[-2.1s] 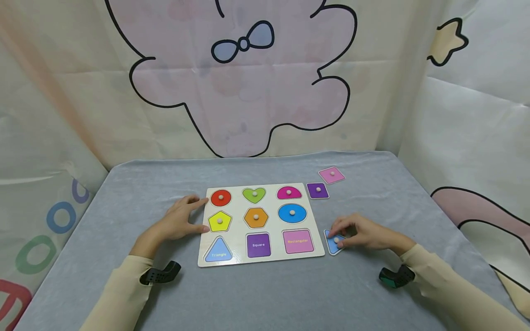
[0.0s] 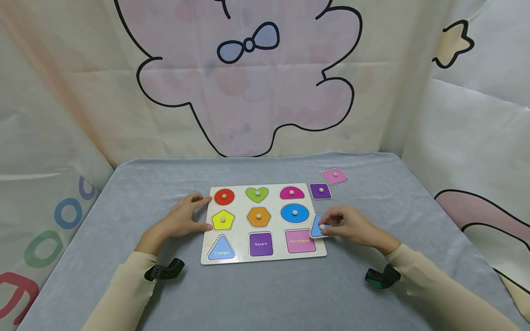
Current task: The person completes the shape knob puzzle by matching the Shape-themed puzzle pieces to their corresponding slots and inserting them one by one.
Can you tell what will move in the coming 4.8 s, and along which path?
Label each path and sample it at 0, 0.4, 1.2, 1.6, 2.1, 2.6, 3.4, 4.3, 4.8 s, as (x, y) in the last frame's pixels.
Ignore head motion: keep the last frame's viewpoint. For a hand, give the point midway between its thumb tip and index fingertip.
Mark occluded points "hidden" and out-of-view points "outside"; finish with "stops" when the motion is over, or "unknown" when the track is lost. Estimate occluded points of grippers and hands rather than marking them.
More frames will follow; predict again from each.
blue triangle puzzle piece: (320, 229) (309, 229) (289, 231) (279, 233) (268, 235) (255, 235) (230, 241) (221, 248) (221, 247)
right hand: (324, 231) (314, 231) (292, 235) (282, 236) (270, 238) (257, 238) (231, 244) (221, 252) (221, 252)

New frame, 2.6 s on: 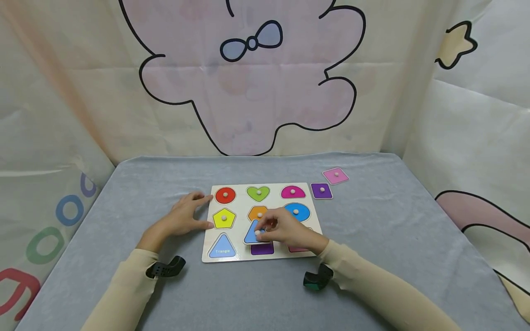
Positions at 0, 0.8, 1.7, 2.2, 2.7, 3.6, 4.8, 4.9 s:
blue triangle puzzle piece: (256, 234) (231, 240) (222, 246) stops
right hand: (258, 236) (232, 242) (222, 250) (221, 250) (220, 250) (235, 233) (287, 208) (290, 207)

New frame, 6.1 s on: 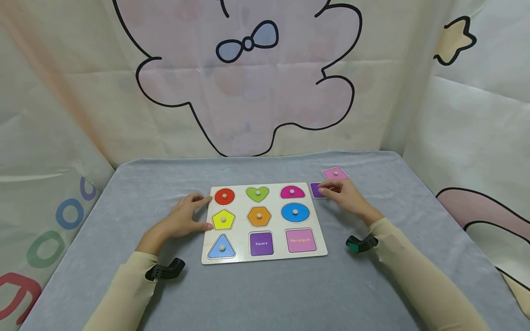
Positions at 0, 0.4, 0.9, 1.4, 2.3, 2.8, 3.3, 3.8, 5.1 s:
purple square puzzle piece: (320, 190) (320, 190) (321, 191) (321, 190) (322, 184) (316, 185) (311, 188) (305, 193) (287, 214)
right hand: (323, 190) (326, 188) (325, 189) (326, 190) (327, 185) (321, 186) (315, 189) (309, 195) (291, 215)

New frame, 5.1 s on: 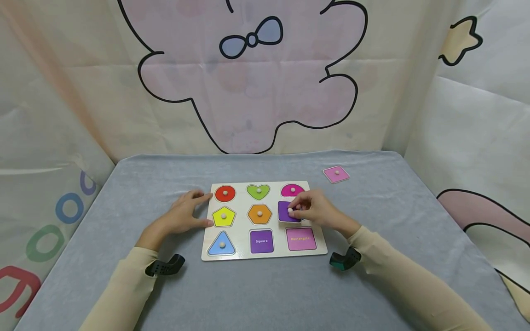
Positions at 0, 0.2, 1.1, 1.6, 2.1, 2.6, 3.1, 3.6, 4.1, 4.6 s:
purple square puzzle piece: (289, 212) (286, 215) (273, 230) (265, 237) (262, 240) stops
right hand: (292, 214) (289, 218) (276, 232) (268, 240) (264, 242) (263, 243) (263, 244) (263, 243) (267, 237) (282, 222)

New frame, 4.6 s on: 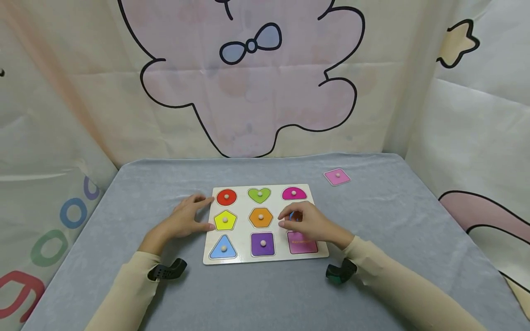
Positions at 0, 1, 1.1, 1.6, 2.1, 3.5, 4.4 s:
right hand: (283, 225) (310, 204) (312, 202) (322, 194) (329, 186) (341, 175) (343, 174)

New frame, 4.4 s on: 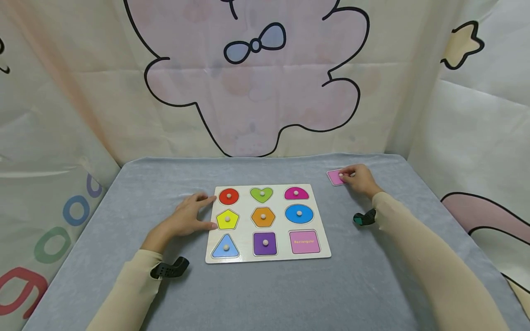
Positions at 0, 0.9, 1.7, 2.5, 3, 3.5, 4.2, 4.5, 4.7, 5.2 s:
pink rectangle puzzle piece: (340, 177) (337, 176) (333, 181) (329, 190) (327, 197) (322, 205) (316, 216) (313, 223) (310, 229) (306, 239)
right hand: (345, 175) (343, 176) (339, 181) (334, 190) (332, 198) (327, 206) (321, 217) (317, 224) (315, 230) (310, 240)

